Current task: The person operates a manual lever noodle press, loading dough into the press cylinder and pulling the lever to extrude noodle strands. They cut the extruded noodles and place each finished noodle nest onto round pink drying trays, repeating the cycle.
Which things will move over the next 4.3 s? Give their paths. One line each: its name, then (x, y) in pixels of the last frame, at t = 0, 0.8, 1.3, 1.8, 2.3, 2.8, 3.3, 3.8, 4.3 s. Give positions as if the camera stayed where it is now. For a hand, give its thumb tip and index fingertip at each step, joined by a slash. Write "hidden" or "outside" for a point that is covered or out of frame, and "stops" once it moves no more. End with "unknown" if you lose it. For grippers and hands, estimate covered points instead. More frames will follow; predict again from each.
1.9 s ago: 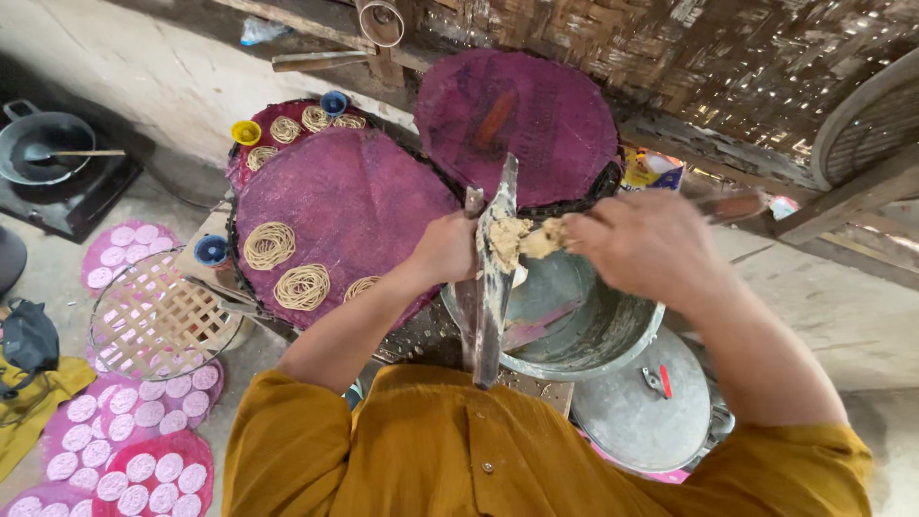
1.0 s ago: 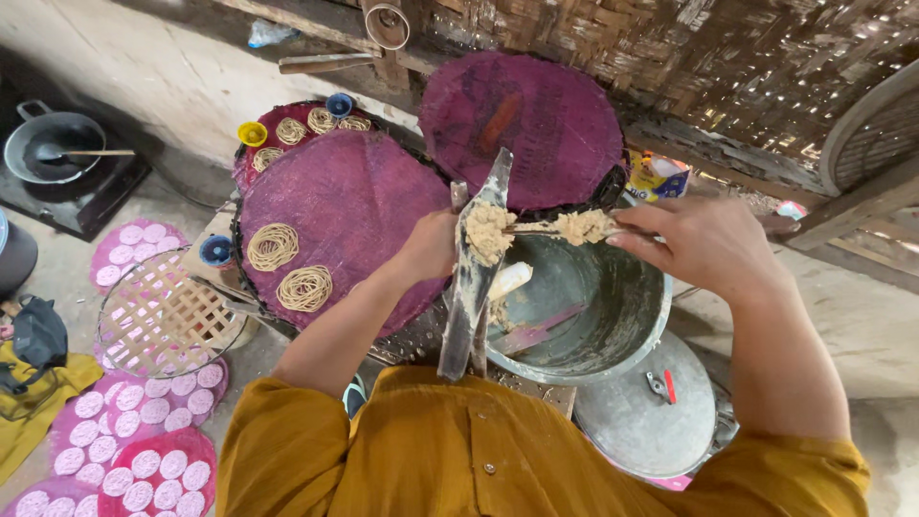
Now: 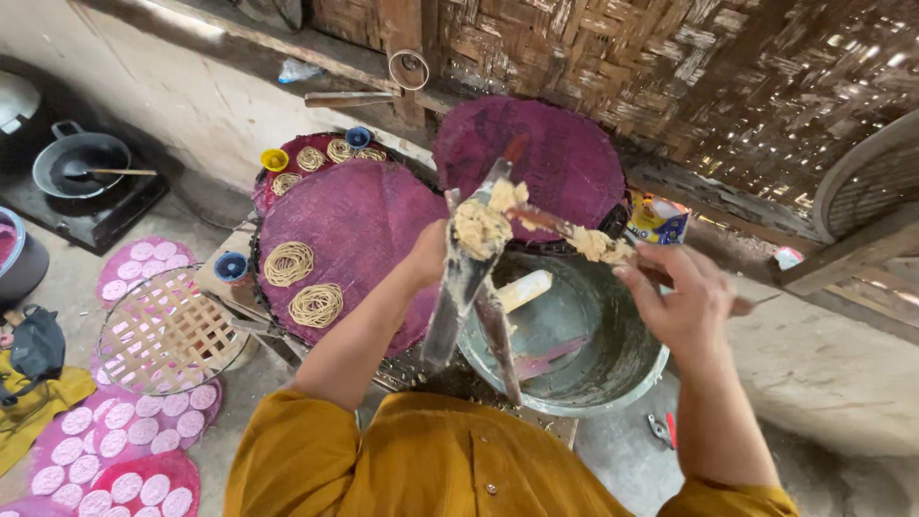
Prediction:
wooden press handle with metal cylinder: (475, 241) (519, 225) (514, 226) (505, 227) (442, 194) (388, 192) (459, 264) (533, 333) (459, 308)
wooden press handle with white plunger: (491, 304) (532, 295) (526, 298) (514, 287) (511, 301) (496, 259) (523, 231) (531, 227) (510, 223)
long wooden dough spatula: (632, 260) (600, 302) (586, 311) (598, 299) (583, 285) (595, 337) (569, 321) (551, 311) (573, 332)
left hand: (481, 256)/(482, 232) (517, 233)/(511, 223) (509, 240)/(504, 225) (521, 251)/(523, 230) (460, 229)/(473, 215) (428, 221)/(429, 203) (448, 229)/(475, 196) (521, 303)/(523, 311) (491, 282)/(479, 259)
right hand: (614, 263)/(630, 248) (592, 303)/(610, 295) (584, 312)/(597, 301) (601, 309)/(611, 300) (574, 293)/(581, 287) (594, 353)/(600, 342) (564, 343)/(569, 341) (542, 339)/(548, 338) (570, 351)/(576, 347)

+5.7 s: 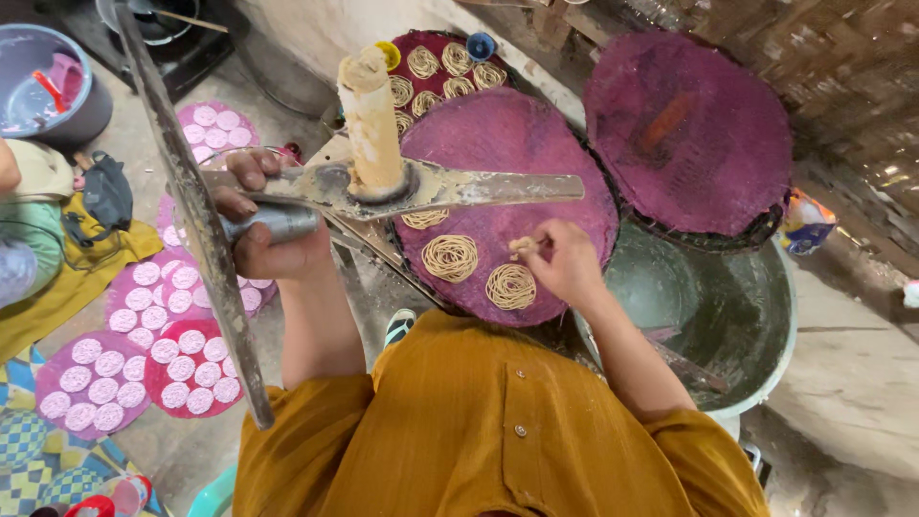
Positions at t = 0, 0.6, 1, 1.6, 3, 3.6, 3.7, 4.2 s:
wooden press handle with metal cylinder: (201, 215) (320, 167) (282, 169) (421, 127) (592, 222) (595, 247) (592, 243) (589, 241)
wooden press handle with white plunger: (376, 184) (507, 187) (469, 182) (571, 228) (649, 233) (642, 238) (634, 233) (635, 249)
left hand: (263, 230)/(246, 208) (380, 183)/(372, 160) (342, 192)/(335, 168) (478, 179)/(481, 141) (598, 252)/(631, 197) (554, 33)/(638, 35) (549, 36)/(630, 37) (544, 24)/(630, 21)
right hand: (533, 252)/(546, 239) (525, 271)/(535, 266) (536, 260)/(547, 255) (682, 288)/(580, 278) (646, 325)/(610, 258) (672, 313)/(618, 294) (671, 314)/(622, 294) (672, 348)/(640, 328)

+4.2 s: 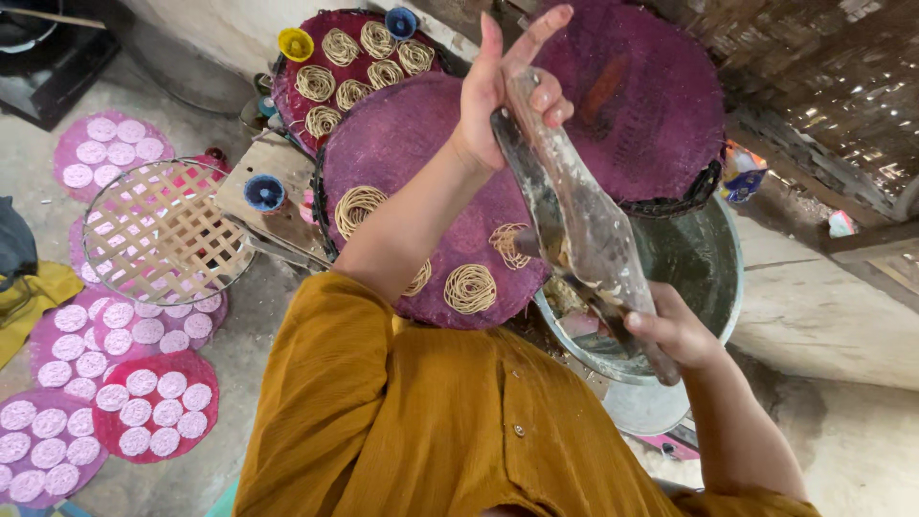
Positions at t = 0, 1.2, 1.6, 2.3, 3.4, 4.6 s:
wooden press handle with metal cylinder: (553, 233) (566, 222) (487, 205) (495, 202) (463, 167) (418, 153)
wooden press handle with white plunger: (597, 236) (611, 213) (516, 187) (530, 200) (491, 147) (435, 135)
left hand: (481, 24)/(565, 12) outside (373, 5)/outside (373, 20)/outside outside outside
right hand: (641, 321)/(609, 304) (665, 303)/(604, 289) (571, 245)/(546, 266) (579, 261)/(567, 260) (563, 194)/(538, 229) (508, 193)/(510, 193)

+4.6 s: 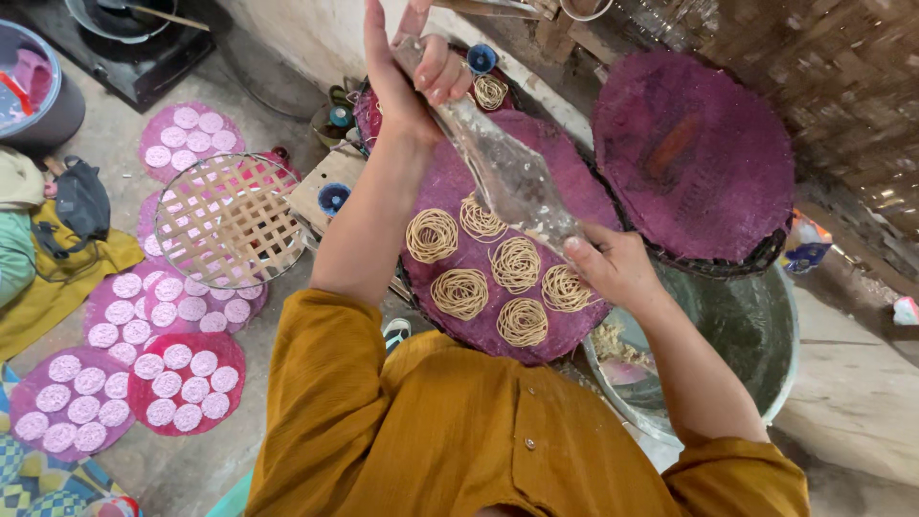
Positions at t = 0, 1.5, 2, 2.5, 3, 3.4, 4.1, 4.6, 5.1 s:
wooden press handle with metal cylinder: (495, 194) (665, 254) (709, 345) (658, 321) (607, 284) (629, 287) (633, 287) (621, 282) (530, 253)
wooden press handle with white plunger: (514, 180) (695, 247) (764, 421) (791, 441) (749, 353) (758, 351) (763, 353) (750, 347) (641, 331)
long wooden dough spatula: (639, 359) (639, 359) (639, 359) (639, 359) (639, 359) (639, 374) (664, 353) (666, 361) (684, 392)
left hand: (367, 4)/outside (663, 249)/(667, 211) (681, 345)/(681, 337) (631, 314)/(632, 306) (650, 323)/(666, 303) (667, 321)/(684, 296) (674, 324)/(695, 291) (665, 325)/(689, 289) (595, 278)/(604, 245)
right hand: (574, 242)/(573, 240) (725, 318)/(683, 295) (716, 400)/(762, 403) (881, 432)/outside (727, 373)/(752, 350) (640, 370)/(633, 363) (649, 325)/(643, 293) (633, 321)/(622, 287) (681, 402)/(677, 390)

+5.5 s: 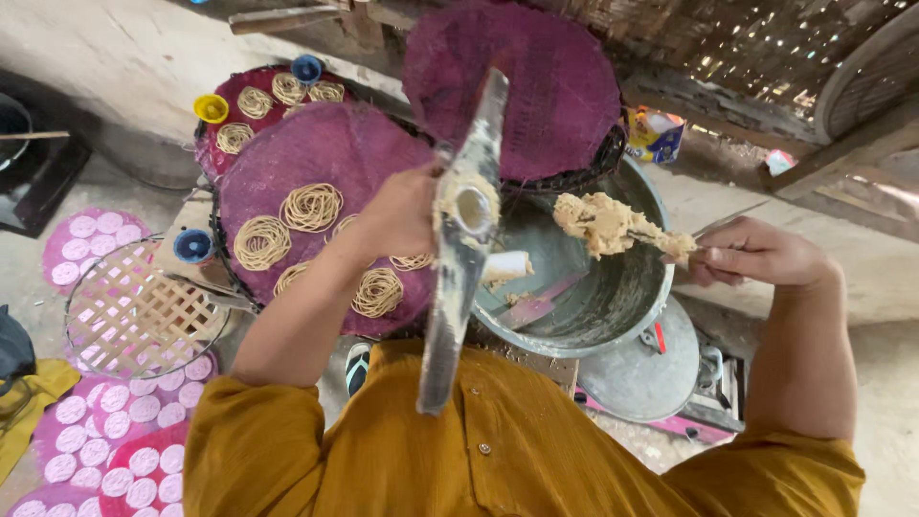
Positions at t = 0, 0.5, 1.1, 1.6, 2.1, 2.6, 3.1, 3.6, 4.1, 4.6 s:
wooden press handle with metal cylinder: (468, 210) (508, 213) (503, 193) (496, 183) (486, 172) (502, 191) (469, 160) (487, 153) (505, 147) (502, 147)
wooden press handle with white plunger: (485, 270) (473, 264) (487, 255) (482, 250) (490, 248) (493, 259) (487, 247) (507, 240) stops
long wooden dough spatula: (689, 250) (686, 180) (681, 195) (657, 196) (660, 183) (622, 192) (663, 201) (585, 227) (600, 248) (595, 264)
left hand: (467, 241)/(474, 201) (504, 231)/(505, 196) (490, 210)/(485, 187) (485, 198)/(475, 181) (475, 180)/(472, 165) (492, 214)/(487, 191) (470, 179)/(460, 168) (478, 172)/(476, 151) (503, 161)/(493, 155) (497, 170)/(489, 157)
right hand: (706, 259)/(697, 277) (634, 210)/(625, 177) (662, 188)/(677, 184) (605, 203)/(614, 181) (644, 200)/(654, 171) (565, 194)/(589, 182) (630, 186)/(640, 172) (588, 235)/(593, 221) (589, 241)/(602, 227) (587, 255)/(598, 240)

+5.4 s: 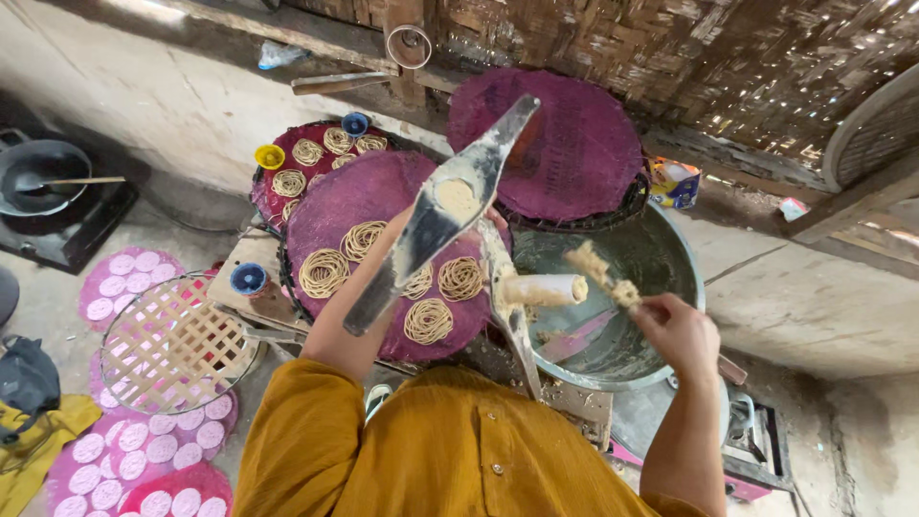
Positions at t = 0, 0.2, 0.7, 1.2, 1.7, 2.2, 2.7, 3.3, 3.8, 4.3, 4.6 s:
wooden press handle with metal cylinder: (454, 200) (431, 171) (371, 227) (454, 226) (481, 227) (517, 224) (496, 227) (503, 221) (503, 232) (496, 211) (462, 207)
wooden press handle with white plunger: (505, 290) (502, 276) (589, 260) (533, 216) (534, 220) (576, 193) (531, 206) (541, 208) (538, 231) (524, 201) (493, 185)
long wooden dough spatula: (646, 313) (589, 312) (558, 304) (504, 290) stops
left hand: (485, 234)/(501, 200) (449, 207)/(480, 162) (383, 257)/(418, 194) (454, 250)/(457, 220) (490, 256)/(498, 203) (451, 64)/(496, 39) (390, 85)/(432, 108) (389, 81)/(428, 109) (401, 105)/(440, 134) (379, 70)/(436, 80) (339, 60)/(403, 42)
right hand: (642, 315)/(654, 307) (566, 307)/(561, 288) (635, 292)/(557, 241) (506, 297)/(551, 209) (546, 305)/(522, 252) (636, 255)/(559, 252) (581, 247)/(553, 259) (583, 273)/(573, 255) (579, 295)/(567, 276) (561, 260)/(551, 241) (539, 230)/(518, 239)

